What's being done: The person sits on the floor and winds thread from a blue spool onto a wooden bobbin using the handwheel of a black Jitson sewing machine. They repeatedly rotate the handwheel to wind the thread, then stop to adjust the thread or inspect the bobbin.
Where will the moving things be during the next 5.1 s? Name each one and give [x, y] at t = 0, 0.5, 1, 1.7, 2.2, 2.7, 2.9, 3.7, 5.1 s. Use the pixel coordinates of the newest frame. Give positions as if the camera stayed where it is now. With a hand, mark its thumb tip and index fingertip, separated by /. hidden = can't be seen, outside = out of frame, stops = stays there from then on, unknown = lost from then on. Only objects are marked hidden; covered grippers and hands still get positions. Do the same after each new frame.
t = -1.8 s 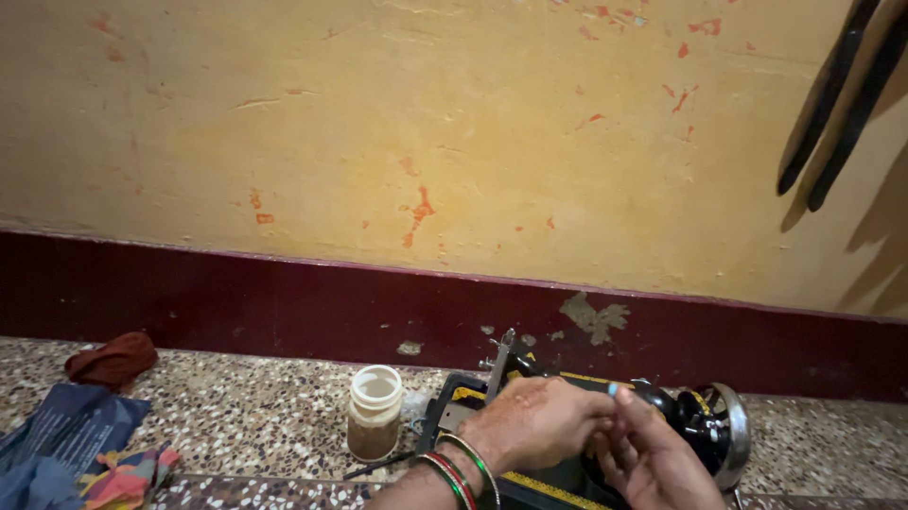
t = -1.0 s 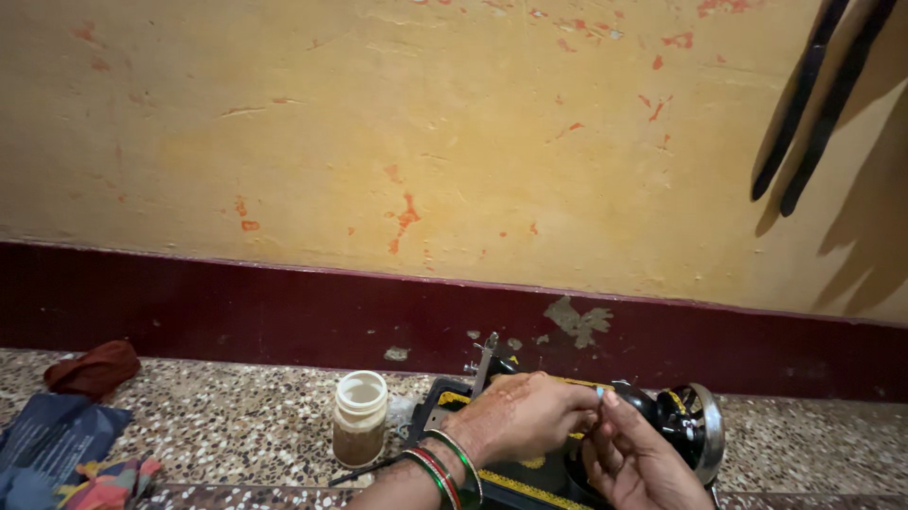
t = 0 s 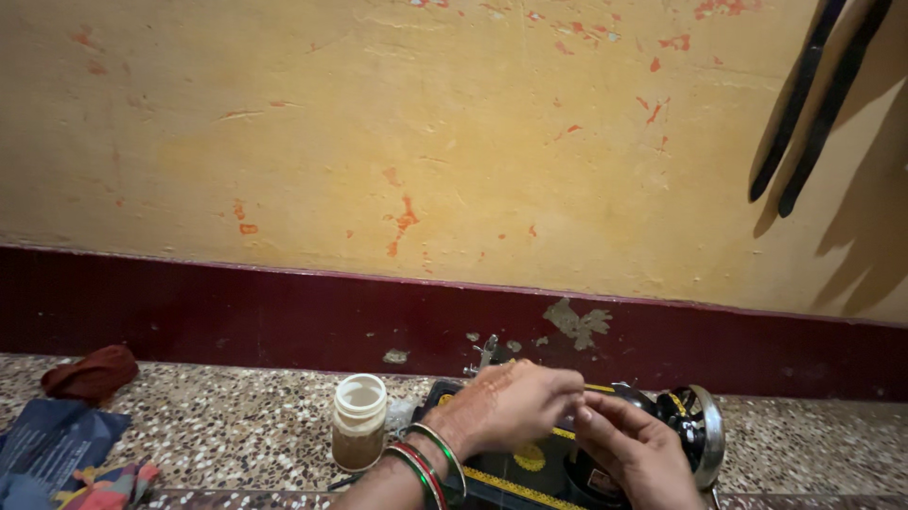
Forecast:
small bobbin with blue thread: [587, 395] [587, 396] [596, 387] hidden hidden [607, 385] [604, 387] [584, 398] [623, 375]
left hand: [571, 397]/[570, 399] [577, 414]/[585, 411] [577, 407]/[582, 410] [588, 387]/[587, 391] [592, 402]/[601, 400] [588, 406]/[601, 404] [592, 388]/[596, 389] [585, 375]/[583, 377] [589, 402]/[593, 407]
right hand: [593, 414]/[581, 398] [603, 410]/[594, 394] [616, 397]/[601, 383] [609, 400]/[591, 393] [619, 400]/[602, 391] [629, 394]/[615, 385] [621, 395]/[603, 390] [610, 398]/[593, 394] [644, 383]/[627, 389]

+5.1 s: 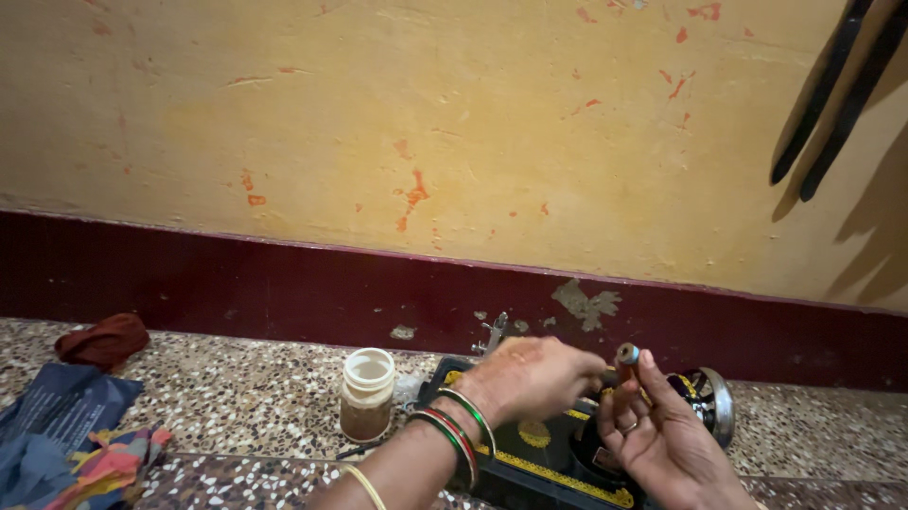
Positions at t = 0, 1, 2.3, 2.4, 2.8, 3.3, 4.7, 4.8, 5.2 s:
small bobbin with blue thread: [629, 354] [596, 373] [598, 369] [594, 371] [590, 373] [581, 382] [581, 381] [583, 380] [574, 388]
left hand: [596, 380]/[598, 384] [594, 353]/[597, 356] [555, 394]/[558, 372] [573, 385]/[577, 349] [583, 379]/[584, 360] [568, 390]/[566, 379] [567, 374]/[564, 371] [571, 391]/[570, 383] [576, 368]/[567, 362]
right hand: [649, 362]/[633, 368] [623, 375]/[609, 383] [620, 377]/[603, 366] [614, 379]/[601, 368] [613, 385]/[601, 368] [599, 390]/[585, 373] [602, 388]/[587, 382] [604, 388]/[592, 382] [592, 389]/[578, 385]

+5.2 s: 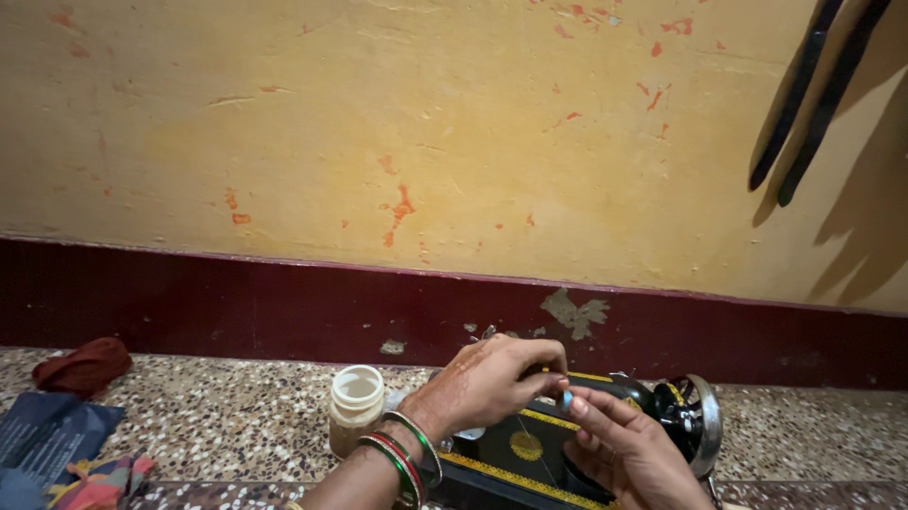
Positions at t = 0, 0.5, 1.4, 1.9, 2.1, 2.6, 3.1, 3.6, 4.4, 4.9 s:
left hand: [563, 382]/[555, 376] [560, 412]/[557, 404] [559, 397]/[553, 396] [550, 391]/[546, 390] [560, 408]/[552, 406] [554, 396]/[549, 396] [564, 373]/[558, 373] [566, 383]/[563, 384] [557, 375]/[553, 374] [564, 392]/[559, 392]

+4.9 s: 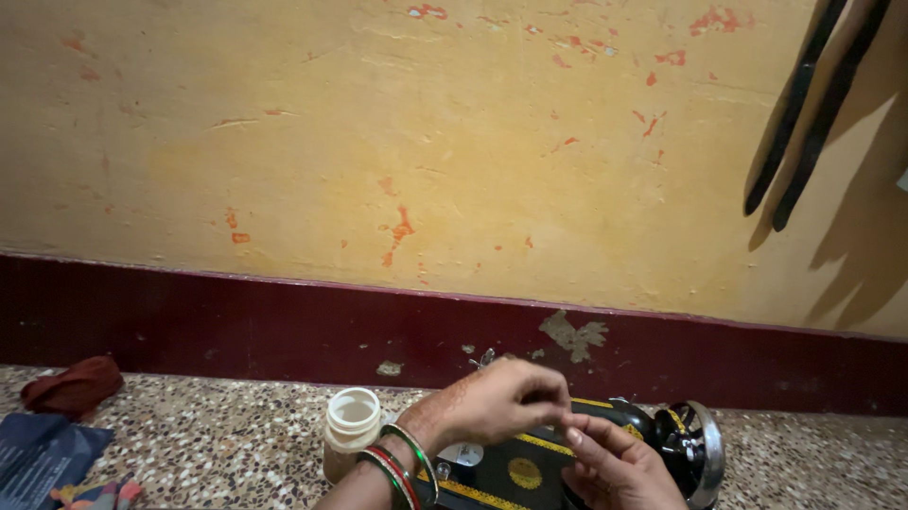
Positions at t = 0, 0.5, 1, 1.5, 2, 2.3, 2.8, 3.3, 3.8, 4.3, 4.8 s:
left hand: [564, 419]/[559, 418] [559, 439]/[551, 435] [555, 422]/[552, 424] [562, 407]/[557, 406] [564, 407]/[559, 407] [562, 422]/[556, 422] [554, 410]/[550, 411] [565, 403]/[561, 403] [572, 416]/[570, 413] [567, 433]/[561, 428] [558, 402]/[555, 403]
right hand: [578, 438]/[570, 422] [587, 428]/[577, 418] [593, 423]/[582, 417] [589, 426]/[576, 417] [580, 432]/[569, 426] [604, 422]/[586, 420] [592, 428]/[572, 422] [584, 426]/[570, 423] [593, 418]/[577, 418] [593, 420]/[581, 407] [596, 417]/[579, 408]

